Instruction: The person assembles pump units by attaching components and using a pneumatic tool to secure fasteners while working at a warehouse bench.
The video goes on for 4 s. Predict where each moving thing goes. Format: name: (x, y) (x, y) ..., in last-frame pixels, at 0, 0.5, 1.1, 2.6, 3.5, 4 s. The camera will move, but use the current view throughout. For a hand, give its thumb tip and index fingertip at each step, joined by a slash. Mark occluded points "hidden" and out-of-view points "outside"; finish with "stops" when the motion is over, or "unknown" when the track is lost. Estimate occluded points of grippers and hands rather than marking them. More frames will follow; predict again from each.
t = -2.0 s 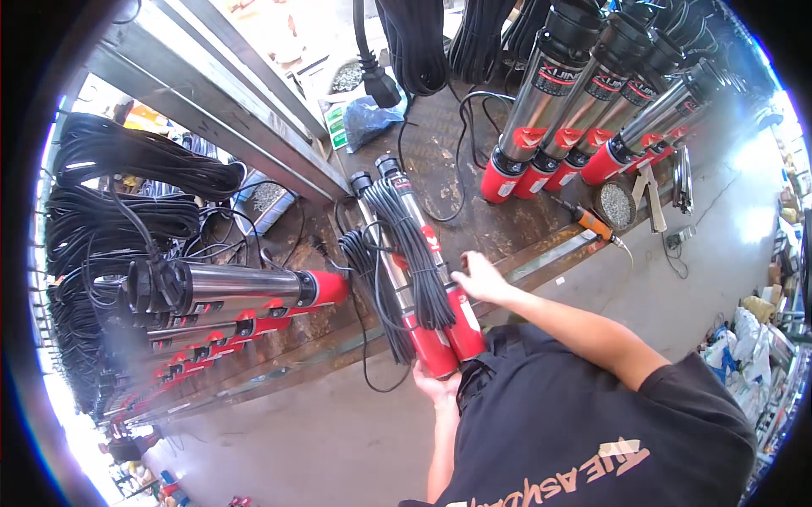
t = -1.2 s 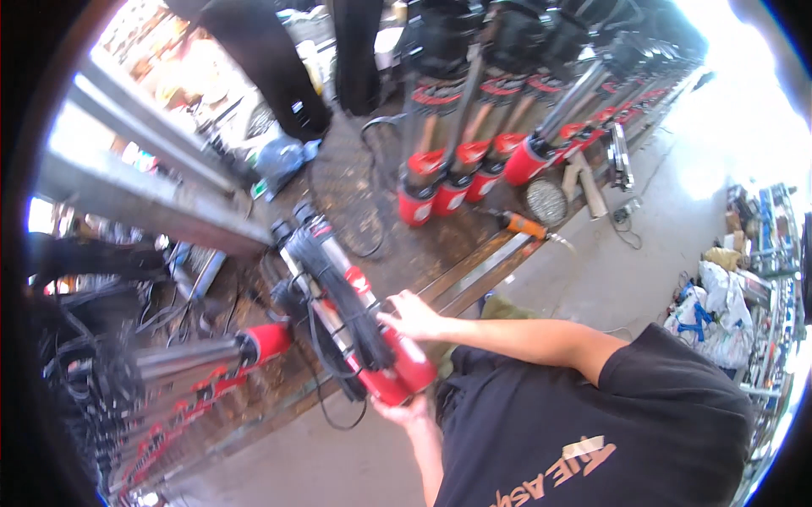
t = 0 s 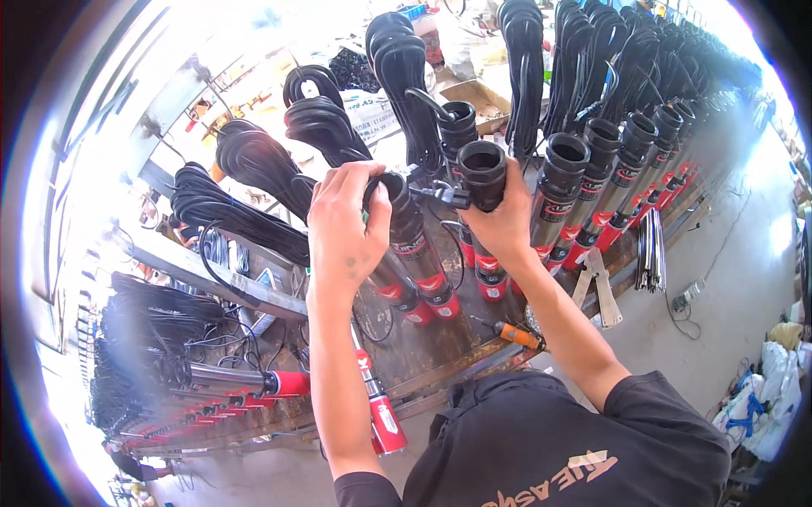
steel pump with red base: (391, 270) (383, 272) (373, 293) (400, 410) (391, 416) (411, 416)
coiled black power cable: (239, 213) (239, 213) (239, 213) (256, 175) (403, 307) (411, 301)
left hand: (376, 190)/(379, 169) (350, 202)/(345, 199) (329, 249)/(321, 241) (359, 489)/(337, 485) (329, 489)/(306, 480) (374, 493)/(361, 487)
right hand: (458, 197)/(488, 153) (370, 215)/(356, 176) (391, 197)/(371, 174) (259, 224)/(262, 186) (390, 318)/(395, 316) (302, 332)/(290, 325)

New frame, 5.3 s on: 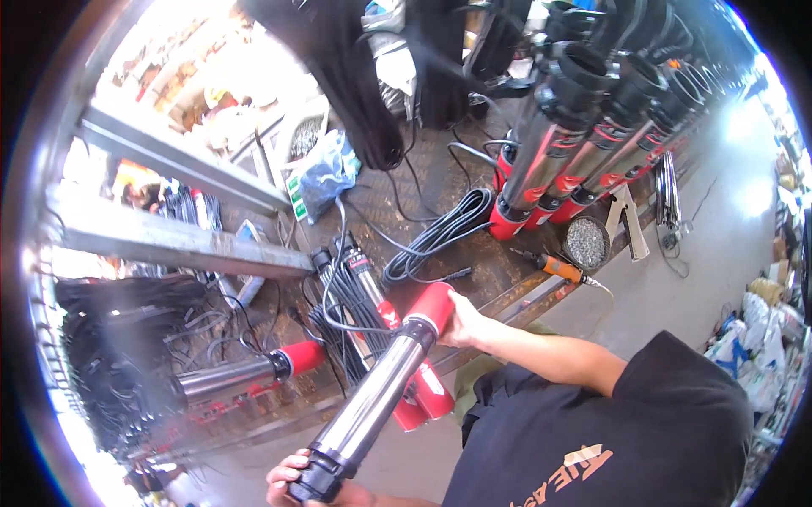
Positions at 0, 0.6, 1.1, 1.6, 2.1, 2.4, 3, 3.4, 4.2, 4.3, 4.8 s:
steel pump with red base: (376, 393) (534, 389) (557, 386) (545, 394) (568, 394) (537, 399) (540, 399) (545, 386) (519, 354) (461, 306) (449, 263)
thin perforated metal strip: hidden hidden (631, 222) (627, 205) (530, 298) (518, 297) (533, 331) (521, 336) (490, 310) (486, 307) (472, 295)
left hand: (315, 501)/(278, 480) (638, 472)/(650, 466) (537, 403)/(527, 405) (519, 324)/(514, 329) (495, 340)/(511, 300) (484, 324)/(489, 306) (501, 381)/(509, 344) (520, 363)/(510, 339) (512, 355)/(484, 341) (495, 341)/(476, 325) (453, 296)/(463, 298)
right hand: (444, 287)/(427, 297) (490, 306)/(472, 339) (613, 231)/(612, 233) (616, 220)/(621, 220) (530, 298)/(525, 291) (499, 315)/(493, 295) (551, 337)/(528, 330) (564, 349)/(533, 331) (533, 336)/(485, 337) (511, 334)/(473, 314) (466, 294)/(464, 284)

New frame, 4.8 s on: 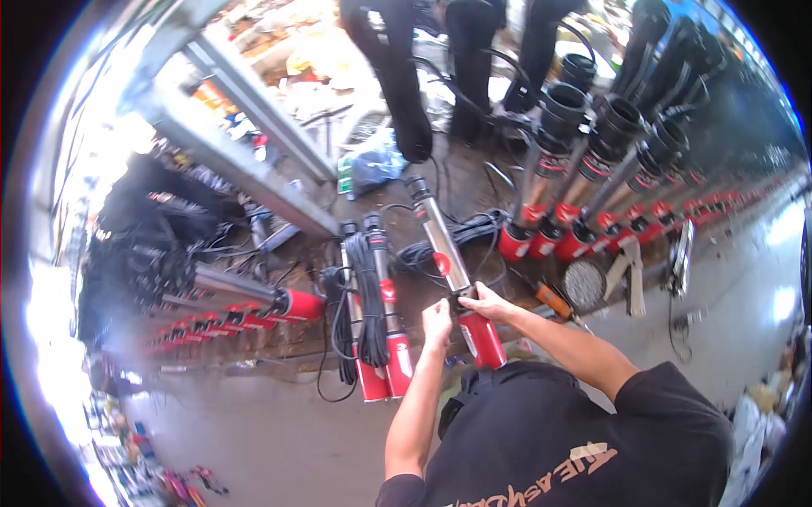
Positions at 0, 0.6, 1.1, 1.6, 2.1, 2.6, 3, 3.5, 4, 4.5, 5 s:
steel pump with red base: (452, 269) (457, 278) stops
left hand: (446, 299)/(455, 304) (444, 304)/(451, 313) (455, 297)/(451, 311) (463, 305)/(458, 307) (478, 311)/(452, 304) (484, 316)/(459, 303) (472, 311)/(466, 307) (491, 300)/(462, 299) (476, 304)/(456, 297) stops
right hand: (458, 300)/(460, 292) (462, 307)/(476, 294) (458, 311)/(474, 297) (469, 297)/(466, 298) (465, 307)/(462, 304) (469, 301)/(473, 303) (468, 299)/(471, 301) (589, 284)/(596, 278) (588, 273)/(591, 275) (475, 297)/(476, 296) (520, 280)/(514, 290)

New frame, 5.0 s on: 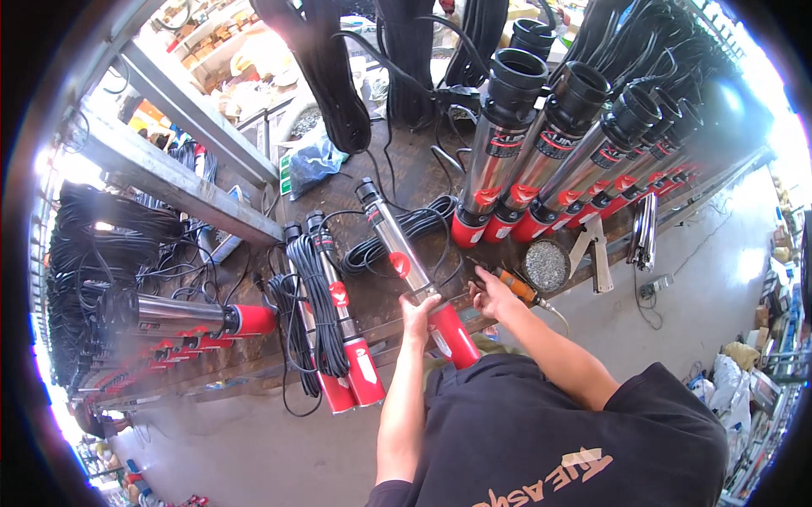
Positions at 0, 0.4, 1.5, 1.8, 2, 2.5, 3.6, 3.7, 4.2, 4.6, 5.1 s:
orange pneumatic screwdriver: (515, 286) (515, 286) (476, 266) (477, 259) (477, 258) (476, 258) (474, 261) stops
right hand: (477, 265)/(472, 276) (504, 267)/(496, 278) (453, 263)/(459, 250) (450, 260)/(458, 245) (451, 258)/(460, 243) (450, 259)/(459, 244) (448, 263)/(456, 247) stops

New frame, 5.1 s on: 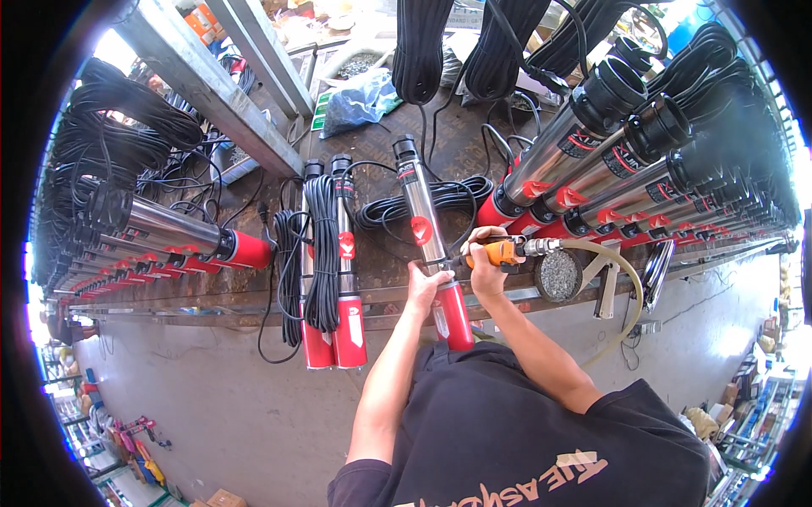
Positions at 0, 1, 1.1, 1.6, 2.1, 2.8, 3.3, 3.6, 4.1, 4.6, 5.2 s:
orange pneumatic screwdriver: (497, 253) (483, 312) (483, 312) (483, 312) (491, 314) (502, 250) (499, 249) (498, 250) (492, 254) (491, 254) (538, 299)
right hand: (469, 246)/(482, 234) (444, 268)/(443, 261) (445, 268)/(443, 261) (450, 261)/(452, 254) (476, 309)/(484, 282) (465, 245)/(474, 233) (463, 249)/(472, 234) (463, 249)/(472, 235) (459, 251)/(467, 239) (457, 255)/(463, 244) (506, 282)/(516, 273)

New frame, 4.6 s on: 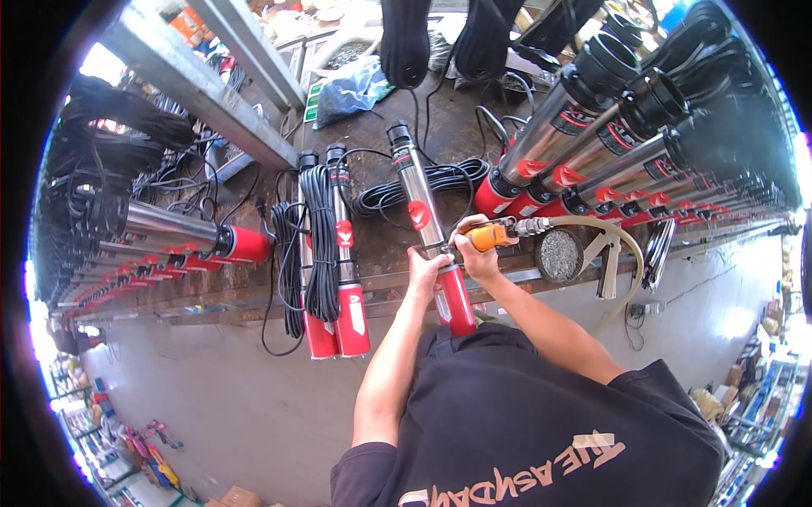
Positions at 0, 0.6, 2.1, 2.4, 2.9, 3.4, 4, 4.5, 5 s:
orange pneumatic screwdriver: (490, 236) (539, 279) (652, 306) (619, 287) (569, 290) (538, 301) (495, 259) (501, 247) (498, 251)
left hand: (449, 256)/(427, 246) (445, 258)/(416, 252) (536, 252)/(547, 258) (485, 259)/(500, 261) (447, 263)/(464, 264) (444, 273)/(457, 278) (443, 264)/(445, 265) (443, 262)/(433, 281) (432, 260)/(433, 277)
right hand: (456, 238)/(462, 227) (506, 263)/(516, 254) (630, 288)/(641, 276) (586, 271)/(601, 254) (533, 275)/(547, 256) (503, 292)/(514, 277) (470, 252)/(477, 243) (479, 241)/(486, 230) (469, 247)/(477, 238)

